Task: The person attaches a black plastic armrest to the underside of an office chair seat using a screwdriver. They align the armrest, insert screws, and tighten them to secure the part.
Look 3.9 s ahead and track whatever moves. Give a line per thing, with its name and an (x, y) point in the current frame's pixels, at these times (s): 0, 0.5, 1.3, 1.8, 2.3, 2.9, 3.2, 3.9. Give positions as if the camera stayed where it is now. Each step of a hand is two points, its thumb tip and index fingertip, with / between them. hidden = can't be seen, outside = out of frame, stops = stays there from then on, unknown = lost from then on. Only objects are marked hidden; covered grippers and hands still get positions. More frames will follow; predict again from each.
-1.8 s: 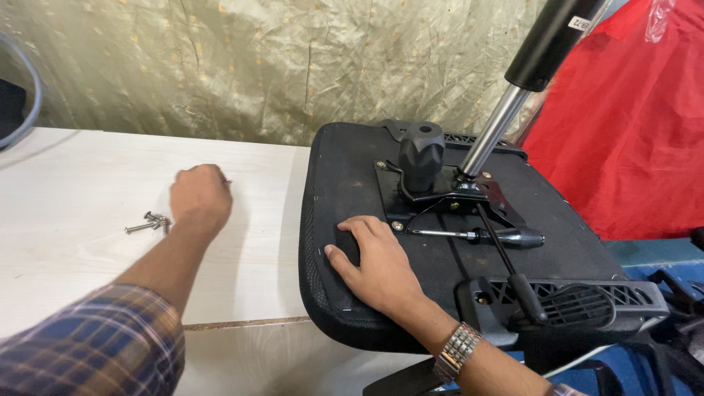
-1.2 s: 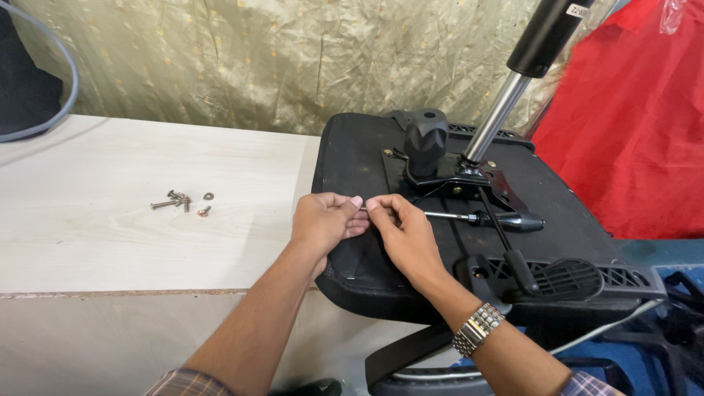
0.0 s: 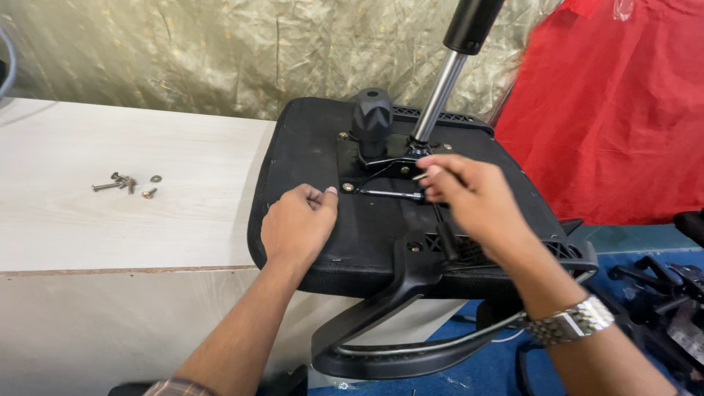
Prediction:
metal screw: (421, 176) (503, 219) (510, 225) hidden hidden hidden hidden hidden
black plastic armrest: (416, 275) (418, 273) (428, 275) (388, 273) stops
left hand: (332, 193)/(325, 208) (409, 222)/(403, 226) (413, 236)/(410, 231) (379, 227)/(381, 218) (386, 253)/(392, 235) (387, 254)/(390, 230) (390, 255)/(377, 207) (390, 253)/(386, 219)
right hand: (436, 172)/(422, 167) (514, 214)/(511, 213) (519, 219)/(523, 220) (580, 215)/(568, 216) (527, 208)/(533, 235) (547, 207)/(548, 234) (546, 220)/(536, 242) (588, 226)/(576, 234)

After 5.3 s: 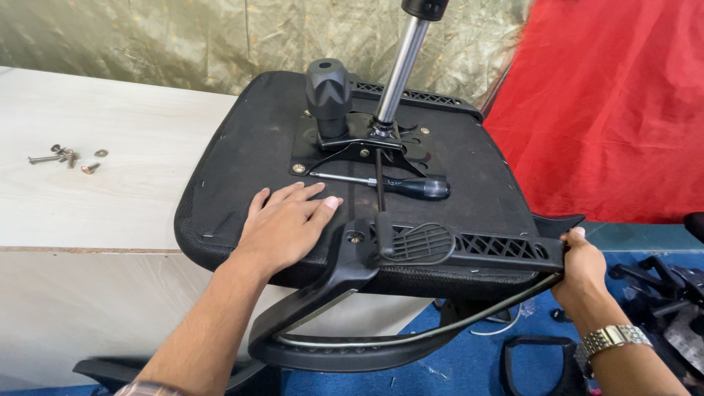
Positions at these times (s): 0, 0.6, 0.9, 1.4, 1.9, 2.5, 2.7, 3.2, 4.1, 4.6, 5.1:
black-handled screwdriver: (392, 185) (392, 185) (392, 185) (392, 185) (392, 185) (392, 185) (392, 185) (392, 185) (392, 185) (398, 190) (525, 154)
metal screw: hidden hidden hidden (465, 234) (447, 243) (448, 243) (445, 242) (450, 244) stops
left hand: (331, 205)/(326, 202) (336, 204)/(330, 197) (368, 174)/(359, 177) (508, 313)/(507, 298) (443, 266)/(435, 260) (434, 272)/(433, 260) (436, 269)/(435, 260) (448, 254)/(438, 250) (454, 255)/(443, 239) (453, 249)/(444, 246) (449, 246)/(441, 247)
right hand: (577, 227)/(564, 236) (574, 228)/(559, 240) (532, 204)/(530, 209) (487, 234)/(469, 235) (457, 244)/(451, 243) (452, 240)/(451, 244) (449, 240)/(450, 244) (458, 237)/(452, 240) (459, 245)/(458, 248) (434, 216)/(435, 189) (540, 118)/(537, 107)

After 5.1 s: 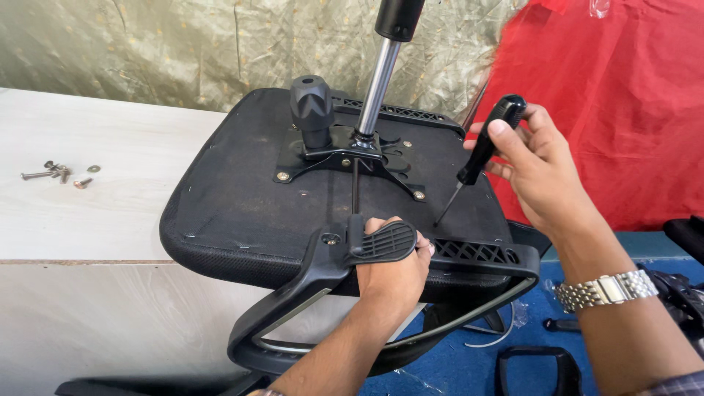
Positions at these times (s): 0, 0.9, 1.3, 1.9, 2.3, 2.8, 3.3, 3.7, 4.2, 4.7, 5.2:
black-handled screwdriver: (480, 156) (482, 153) (473, 157) (476, 161) (469, 162) (461, 162) (466, 160) (460, 162) (469, 161) (458, 161) (462, 161)
right hand: (500, 127)/(498, 117) (466, 169)/(454, 168) (452, 181)/(446, 155) (459, 180)/(455, 161) (456, 181)/(454, 158) (448, 183)/(449, 169) (450, 186)/(447, 164) (447, 187)/(443, 166) (457, 180)/(450, 163) (446, 182)/(439, 162) (449, 180)/(446, 161)

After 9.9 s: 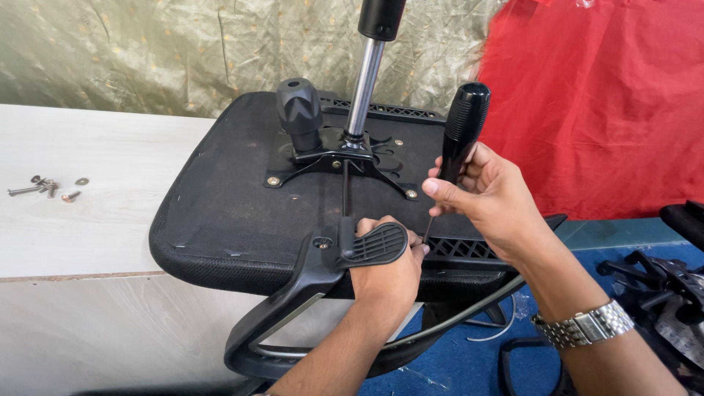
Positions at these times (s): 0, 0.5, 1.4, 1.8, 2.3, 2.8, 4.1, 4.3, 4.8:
right hand: (431, 182)/(434, 162) (426, 179)/(434, 159) (430, 179)/(435, 166) (439, 181)/(431, 163) (437, 181)/(433, 157) (425, 180)/(422, 159) (432, 179)/(429, 148) (431, 180)/(430, 154) (425, 178)/(426, 157)

